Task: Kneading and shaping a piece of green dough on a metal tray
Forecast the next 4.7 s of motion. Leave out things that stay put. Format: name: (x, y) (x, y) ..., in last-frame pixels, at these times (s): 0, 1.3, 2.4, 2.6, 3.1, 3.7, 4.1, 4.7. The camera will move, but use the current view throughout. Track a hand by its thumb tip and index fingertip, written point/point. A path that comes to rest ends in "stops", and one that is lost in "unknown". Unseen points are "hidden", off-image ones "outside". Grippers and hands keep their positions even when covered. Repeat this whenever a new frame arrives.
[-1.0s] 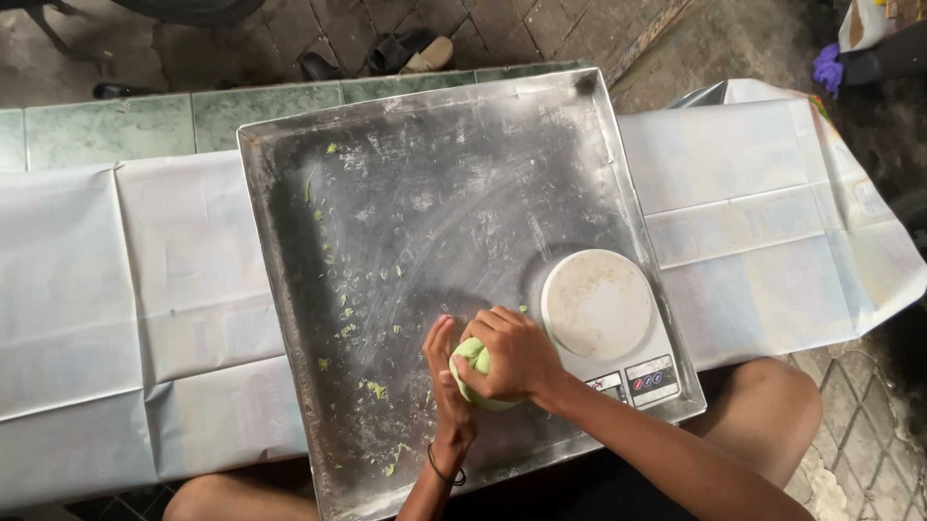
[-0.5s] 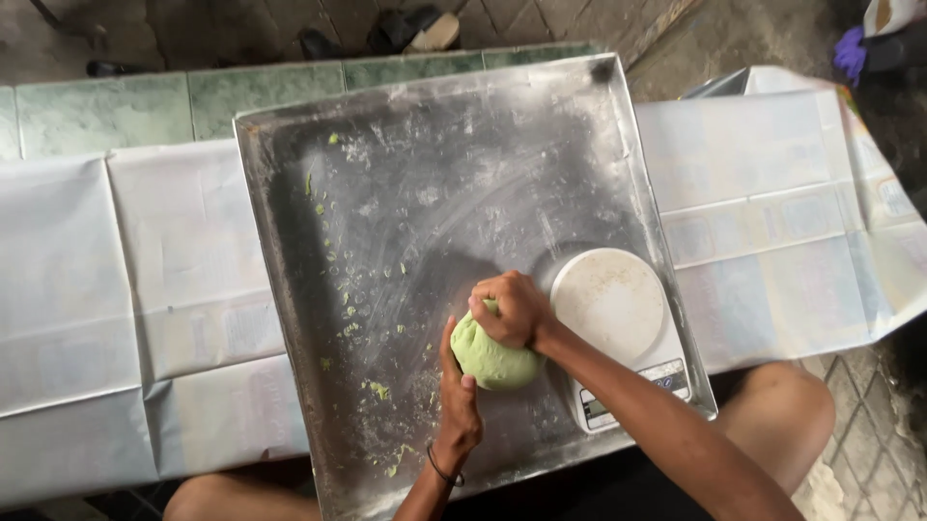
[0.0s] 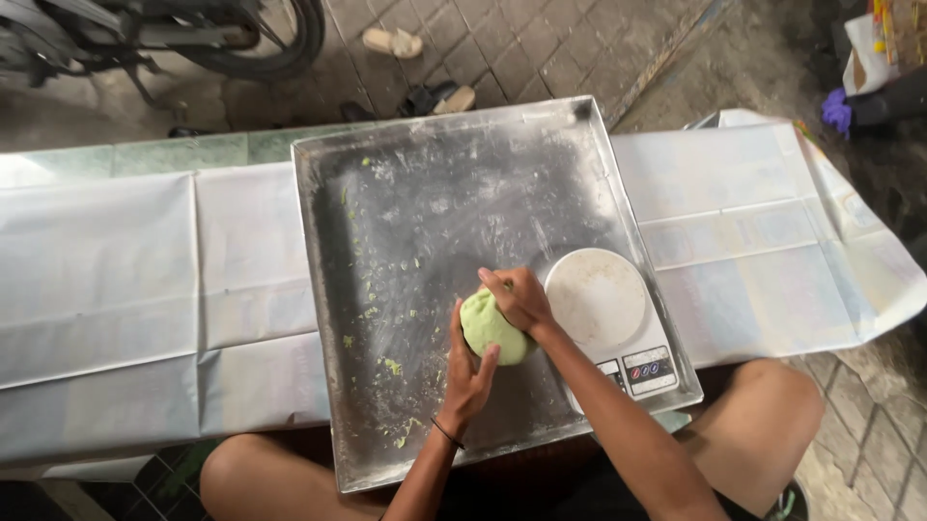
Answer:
green dough ball: (492, 327) (506, 356) (496, 351) (499, 349) (509, 374) (514, 383) (509, 401) (505, 367)
left hand: (494, 348)/(457, 302) (482, 350)/(504, 333) (474, 327)/(468, 294) (474, 321)/(485, 295) (474, 334)/(495, 305) (483, 380)/(496, 341) (512, 387)/(505, 356) (509, 361)/(504, 331)
right hand: (480, 271)/(487, 301) (496, 348)/(508, 349) (490, 313)/(487, 326) (491, 309)/(502, 328) (525, 343)/(526, 358) (546, 351)/(539, 331) (524, 361)/(519, 376) (516, 331)/(493, 307)

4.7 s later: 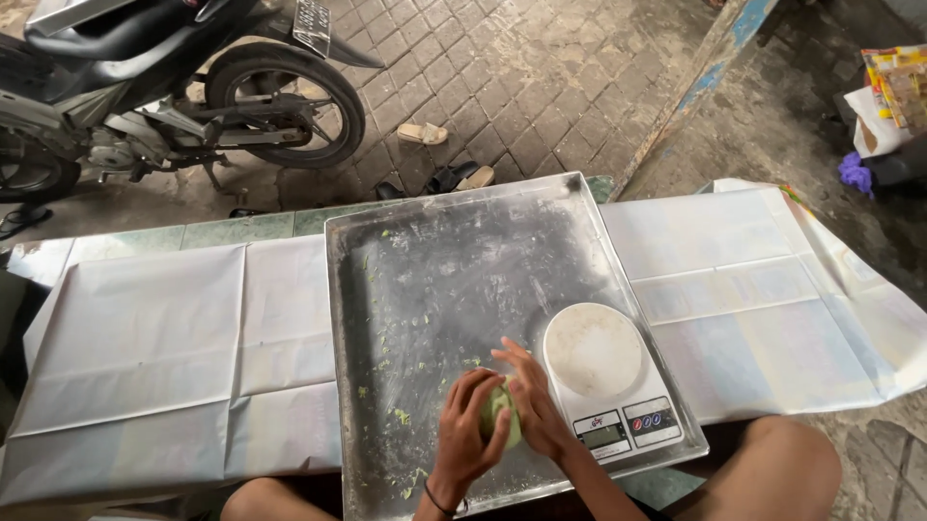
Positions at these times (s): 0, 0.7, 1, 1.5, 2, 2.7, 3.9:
green dough ball: (501, 414) (488, 404) (490, 410) (494, 399) (504, 429) (476, 388) (490, 379)
left hand: (504, 407)/(500, 379) (492, 382)/(496, 376) (493, 367)/(494, 383) (466, 353)/(487, 346) (486, 399)/(516, 381) (480, 371)/(474, 358) (494, 351)/(490, 340)
right hand: (510, 378)/(492, 358) (488, 384)/(496, 388) (499, 364)/(505, 390) (511, 355)/(517, 379) (508, 393)/(509, 401) (479, 358)/(480, 364) (496, 336)/(488, 341)

